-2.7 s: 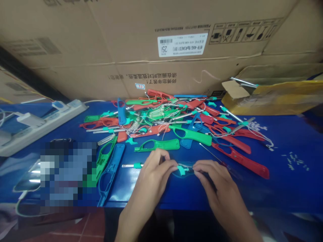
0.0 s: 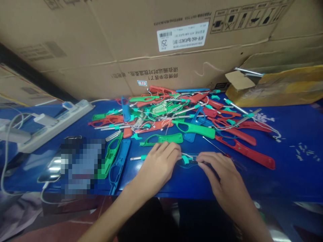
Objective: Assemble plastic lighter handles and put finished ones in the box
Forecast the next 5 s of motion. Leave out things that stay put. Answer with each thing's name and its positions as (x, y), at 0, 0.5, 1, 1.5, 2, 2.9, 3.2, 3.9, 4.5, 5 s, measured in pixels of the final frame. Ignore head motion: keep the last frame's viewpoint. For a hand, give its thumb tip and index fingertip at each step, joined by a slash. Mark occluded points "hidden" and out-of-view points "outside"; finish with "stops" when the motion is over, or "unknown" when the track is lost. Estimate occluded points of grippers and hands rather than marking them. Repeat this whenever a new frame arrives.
left hand: (180, 155)/(180, 158) (180, 155)/(181, 157) (179, 156)/(181, 158) (180, 156)/(182, 157) (181, 156)/(182, 157) (185, 157)/(186, 160) (185, 159)/(187, 161) (186, 159)/(187, 159) (187, 157)/(187, 156) (187, 157)/(188, 156)

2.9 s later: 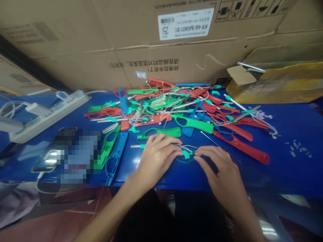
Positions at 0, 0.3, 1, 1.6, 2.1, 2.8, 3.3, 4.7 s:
blue lighter handle assembly with metal tube and teal trigger: (185, 155) (185, 156) (185, 155) (187, 153) (187, 153) (186, 153) (184, 153) (178, 154)
left hand: (182, 151)/(183, 153) (182, 153)/(184, 155) (183, 152)/(184, 153) (184, 151)/(184, 150) (184, 150)/(185, 150) (183, 151)/(185, 152) (180, 151)/(182, 149) (168, 154)/(171, 151)
right hand: (197, 156)/(195, 158) (198, 158)/(196, 160) (197, 157)/(194, 159) (198, 155)/(196, 157) (199, 154)/(196, 155) (197, 157)/(191, 155) (198, 160)/(184, 153) (192, 161)/(185, 154)

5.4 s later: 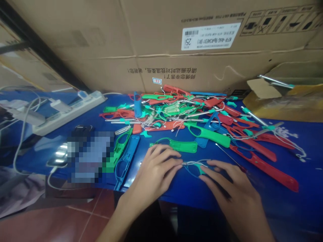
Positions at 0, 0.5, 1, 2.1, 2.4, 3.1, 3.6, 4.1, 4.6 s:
blue lighter handle assembly with metal tube and teal trigger: (190, 167) (191, 167) (191, 167) (197, 171) stops
left hand: (181, 165)/(185, 164) (179, 165)/(183, 166) (179, 166)/(184, 165) (195, 167)/(195, 168) (193, 166)/(194, 167) (193, 166)/(194, 168) (192, 166)/(194, 168) (192, 166)/(194, 166) (193, 169)/(196, 166)
right hand: (205, 177)/(200, 170) (205, 176)/(200, 169) (204, 176)/(199, 165) (204, 177)/(203, 169) (203, 177)/(201, 169) (204, 177)/(202, 169) (204, 177)/(199, 169) (205, 176)/(201, 162) (204, 176)/(202, 160)

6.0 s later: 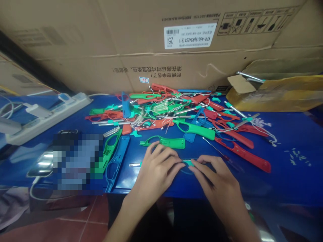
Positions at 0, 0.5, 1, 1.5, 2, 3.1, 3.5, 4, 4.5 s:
left hand: (184, 162)/(183, 164) (181, 161)/(180, 162) (187, 168)/(186, 158) (188, 170)/(187, 160) (188, 171)/(185, 162) (190, 173)/(180, 165) (187, 169)/(180, 164) (185, 165)/(181, 161) (185, 165)/(184, 155)
right hand: (194, 168)/(190, 162) (191, 169)/(194, 151) (198, 165)/(195, 163) (200, 164)/(195, 164) (201, 160)/(194, 162) (194, 153)/(193, 156) (195, 156)/(197, 163) stops

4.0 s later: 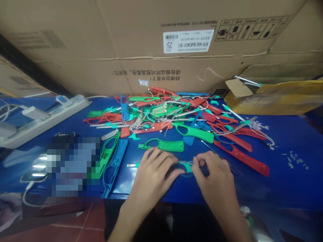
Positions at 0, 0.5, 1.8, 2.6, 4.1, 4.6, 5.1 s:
blue lighter handle assembly with metal tube and teal trigger: (185, 168) (186, 168) (185, 168) (185, 168) (157, 166) stops
small clear lighter fuel tank: hidden hidden hidden hidden (141, 140) (172, 169) (175, 169)
left hand: (184, 169)/(180, 164) (184, 168)/(183, 159) (178, 164)/(185, 163) (178, 164)/(179, 166) (156, 141)/(145, 146) (176, 165)/(169, 169) (185, 168)/(179, 168)
right hand: (196, 159)/(197, 167) (195, 158)/(198, 166) (226, 119)/(223, 120) (187, 135)/(186, 136) (278, 126)/(278, 129) (260, 124)/(264, 127) (292, 139)/(286, 144)

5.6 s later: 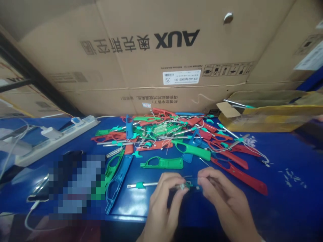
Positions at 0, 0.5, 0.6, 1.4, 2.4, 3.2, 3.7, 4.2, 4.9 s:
small clear lighter fuel tank: (180, 187) (191, 191) (191, 190) (192, 192) (194, 193) (194, 194) (194, 203) (248, 225) (214, 170)
left hand: (181, 189)/(187, 184) (185, 193)/(195, 188) (185, 195)/(195, 190) (188, 194)/(198, 192) (186, 195)/(199, 193) (184, 198)/(197, 191) (197, 210)/(201, 204) outside/(245, 215) (191, 174)/(189, 175)
right hand: (200, 181)/(198, 181) (198, 186)/(201, 186) (198, 190)/(200, 191) (200, 193)/(200, 197) (199, 193)/(198, 189) (200, 195)/(195, 185) (212, 193)/(208, 184) unknown

